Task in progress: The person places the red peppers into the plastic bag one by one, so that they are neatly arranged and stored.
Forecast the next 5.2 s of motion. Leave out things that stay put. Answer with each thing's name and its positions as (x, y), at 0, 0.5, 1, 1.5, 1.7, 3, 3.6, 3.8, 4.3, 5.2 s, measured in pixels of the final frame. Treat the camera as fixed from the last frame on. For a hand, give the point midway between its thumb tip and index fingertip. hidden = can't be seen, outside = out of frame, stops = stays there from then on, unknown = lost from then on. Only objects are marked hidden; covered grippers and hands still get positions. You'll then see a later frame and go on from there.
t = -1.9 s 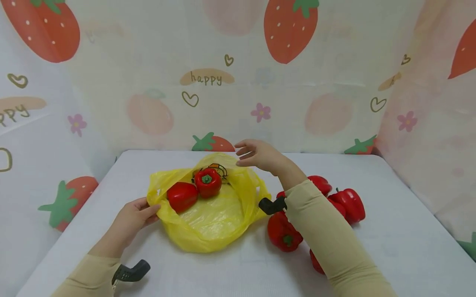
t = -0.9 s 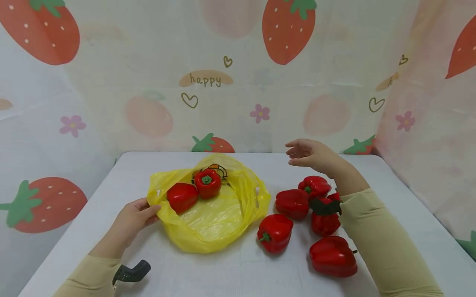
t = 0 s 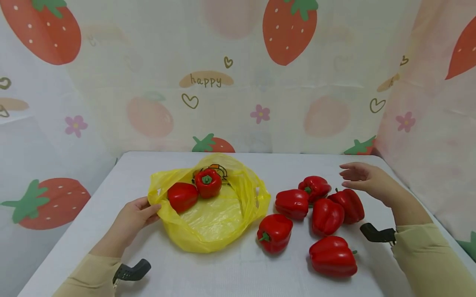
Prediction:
red bell pepper: (349, 205) (349, 205) (350, 206) (350, 205) (349, 203) (350, 193) (338, 167) (324, 162) (284, 157) (228, 169)
right hand: (330, 174) (339, 185) (337, 195) (338, 197) (338, 197) (344, 186) (334, 162) (321, 157) (282, 153) (229, 164)

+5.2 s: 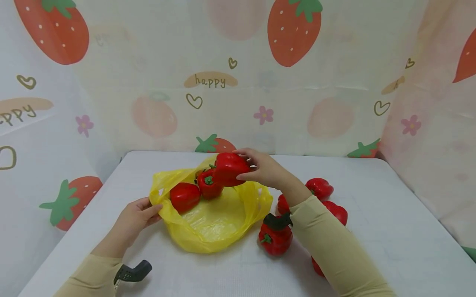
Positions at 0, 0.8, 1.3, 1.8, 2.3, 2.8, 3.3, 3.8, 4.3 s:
red bell pepper: (231, 169) (205, 189) (190, 199) (188, 210) (183, 219) (183, 219) (184, 219) stops
right hand: (232, 164) (207, 183) (196, 191) (193, 200) (188, 212) (189, 214) (191, 211) (195, 202) (205, 191)

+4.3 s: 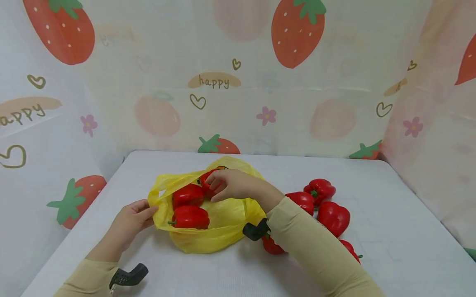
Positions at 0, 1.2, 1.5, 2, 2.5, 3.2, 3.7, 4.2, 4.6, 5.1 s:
red bell pepper: (273, 245) (273, 245) (273, 245) (273, 245) (273, 245) (282, 236) (281, 236) (277, 223) (269, 212) (255, 195)
right hand: (208, 191) (262, 182) (268, 191) (270, 205) (270, 215) (272, 225) (273, 225) (270, 214) (263, 204) (251, 189)

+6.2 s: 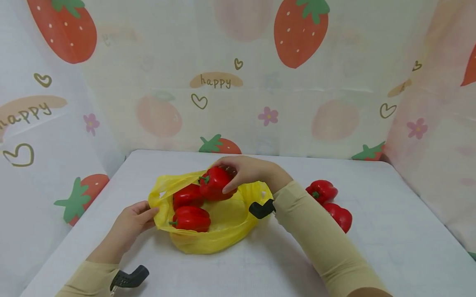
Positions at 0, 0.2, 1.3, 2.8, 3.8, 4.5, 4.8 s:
red bell pepper: (217, 183) (214, 184) (214, 196) (215, 200) stops
right hand: (215, 179) (213, 180) (211, 189) (223, 196) (224, 194) (241, 183) (256, 179)

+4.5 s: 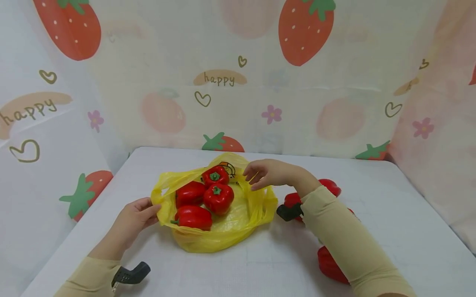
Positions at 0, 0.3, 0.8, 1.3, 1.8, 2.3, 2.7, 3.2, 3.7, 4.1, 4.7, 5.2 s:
red bell pepper: (330, 265) (330, 265) (330, 265) (330, 265) (330, 265) (330, 265) (344, 267) (344, 266) (341, 267) (341, 263) (339, 242) (328, 225)
right hand: (244, 182) (259, 177) (286, 190) (313, 211) (329, 226) (335, 238) (337, 244) (337, 250) (334, 252) (336, 248) (336, 230) (324, 215)

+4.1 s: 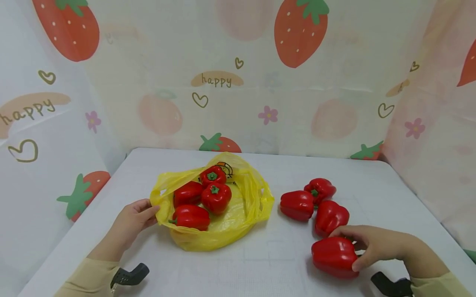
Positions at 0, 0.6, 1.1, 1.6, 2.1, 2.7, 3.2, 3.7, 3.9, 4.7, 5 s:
red bell pepper: (334, 257) (332, 236) (321, 220) (300, 202) (273, 196) (245, 198) (231, 206) (225, 214) (225, 217) (221, 223) (221, 223)
right hand: (331, 245) (330, 227) (319, 212) (300, 197) (273, 192) (247, 195) (233, 201) (228, 209) (228, 211) stops

